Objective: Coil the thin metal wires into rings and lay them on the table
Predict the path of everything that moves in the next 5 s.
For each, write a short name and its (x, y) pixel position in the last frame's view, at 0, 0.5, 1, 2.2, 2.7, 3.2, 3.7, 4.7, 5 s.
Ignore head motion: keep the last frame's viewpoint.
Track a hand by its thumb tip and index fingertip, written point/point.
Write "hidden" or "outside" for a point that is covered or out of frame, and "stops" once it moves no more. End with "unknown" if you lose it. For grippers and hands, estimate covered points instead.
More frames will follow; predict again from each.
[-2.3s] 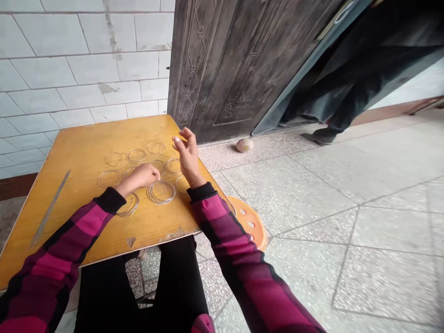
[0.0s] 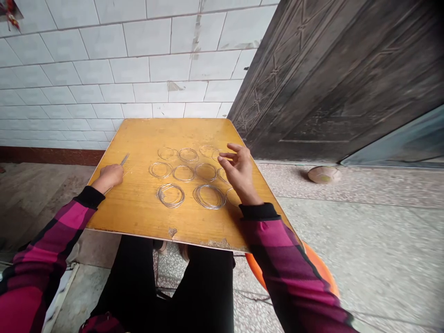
thin metal wire: hidden (136, 169) (180, 176) (192, 190) (186, 203) (183, 205) (184, 205) (188, 197) (188, 193)
left hand: (123, 180)/(123, 177) (139, 168)/(137, 165) (183, 172)/(179, 171) (165, 167)/(164, 184) (175, 173)/(170, 191) (181, 184)/(173, 194) (185, 195)/(176, 202) (185, 194)/(183, 198) (184, 188)/(181, 193)
right hand: (218, 157)/(226, 146) (214, 160)/(218, 150) (189, 190)/(183, 182) (224, 170)/(221, 194) (207, 178)/(209, 197) (196, 184)/(204, 202) (188, 195)/(204, 208) (192, 184)/(191, 192) (193, 177)/(192, 183)

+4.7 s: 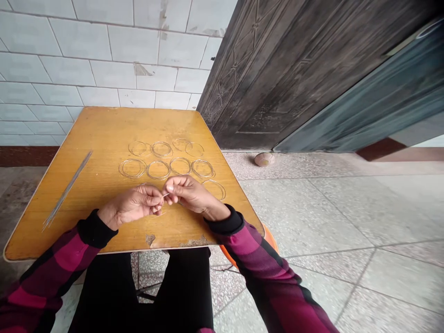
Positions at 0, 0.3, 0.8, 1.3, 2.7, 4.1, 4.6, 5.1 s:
thin metal wire: (164, 203) (164, 197) (160, 181) (164, 183) (165, 182) (163, 189) (164, 186) (162, 184)
left hand: (160, 200)/(158, 203) (159, 192)/(156, 197) (151, 180)/(148, 186) (154, 182)/(152, 189) (155, 181)/(152, 187) (163, 191)/(158, 198) (160, 193)/(176, 189) (154, 179)/(170, 187)
right hand: (167, 187)/(167, 194) (168, 177)/(167, 184) (154, 219)/(164, 156) (155, 207)/(172, 159) (153, 206)/(172, 158) (168, 186)/(157, 190) (171, 181)/(167, 185) (169, 181)/(168, 186)

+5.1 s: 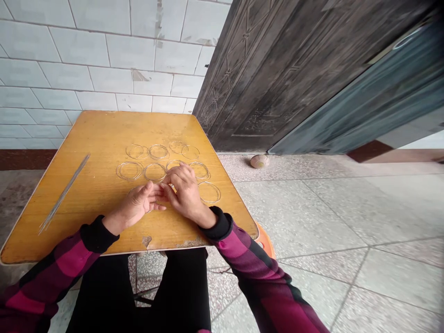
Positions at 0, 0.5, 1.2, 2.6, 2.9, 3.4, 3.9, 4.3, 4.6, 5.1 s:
left hand: (150, 180)/(166, 189) (142, 176)/(166, 187) (146, 173)/(164, 186) (144, 172)/(165, 184) (141, 171)/(165, 182) (138, 171)/(160, 176) (164, 211)/(152, 165) (163, 205)/(149, 165) (163, 199)/(153, 166) (162, 197)/(152, 165)

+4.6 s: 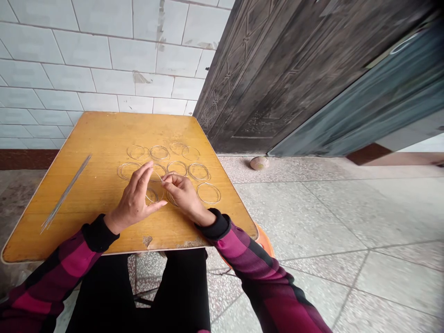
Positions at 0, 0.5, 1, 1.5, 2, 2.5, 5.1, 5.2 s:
left hand: (164, 200)/(155, 166) (163, 197)/(154, 165) (163, 198)/(154, 165) (148, 180)/(148, 178) (146, 180)/(147, 184) (142, 174)/(141, 181) unknown
right hand: (161, 182)/(168, 190) (159, 185)/(165, 190) (159, 185)/(162, 191) (166, 182)/(167, 187) (165, 181)/(167, 185) (166, 185)/(165, 182) (187, 171)/(191, 176) (186, 171)/(190, 176)

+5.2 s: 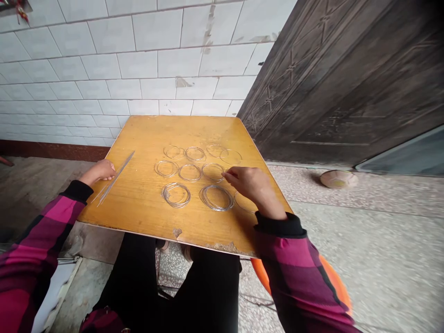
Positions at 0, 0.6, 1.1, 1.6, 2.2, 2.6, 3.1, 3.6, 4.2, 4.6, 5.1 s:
thin metal wire: (108, 182) (107, 181) (117, 173) (191, 178) (193, 178) (200, 189) (197, 201) (194, 208) (194, 210) (193, 203) (195, 201)
left hand: (116, 177)/(114, 176) (116, 177)/(115, 175) (128, 168)/(127, 165) (191, 171)/(188, 170) (166, 157)/(169, 158) (177, 160)/(178, 175) (186, 173)/(182, 185) (194, 183)/(192, 195) (196, 200)/(194, 209) (193, 194)/(189, 199) (195, 190)/(190, 195)
right hand: (225, 174)/(228, 179) (222, 175)/(223, 178) (221, 171)/(220, 174) (201, 191)/(193, 182) (214, 201)/(206, 196) (245, 169)/(232, 188) (227, 173)/(225, 194) (208, 189)/(216, 207) (195, 202)/(203, 212) (198, 194)/(196, 195) (200, 193)/(194, 192)

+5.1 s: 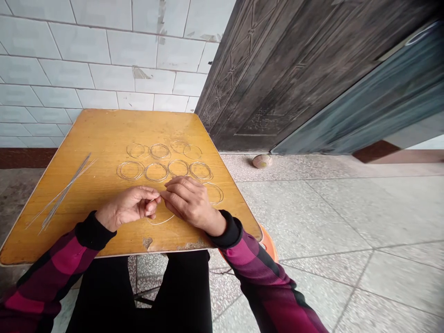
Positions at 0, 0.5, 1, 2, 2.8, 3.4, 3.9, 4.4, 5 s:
thin metal wire: (161, 207) (163, 205) (165, 199) (162, 194) (160, 191) (160, 190) (156, 195) (156, 194) (163, 188)
left hand: (160, 195)/(155, 202) (157, 187)/(158, 196) (155, 187)/(177, 194) (152, 183)/(173, 193) (152, 174)/(169, 193) (152, 173)/(168, 193) (159, 189)/(160, 183) (157, 194)/(155, 197) (153, 184)/(152, 185)
right hand: (166, 198)/(159, 197) (168, 191)/(164, 195) (170, 186)/(167, 188) (172, 188)/(169, 191) (170, 186)/(166, 189) (169, 186)/(166, 188) (165, 187)/(162, 192) (161, 194)/(156, 187) (152, 208)/(173, 162)

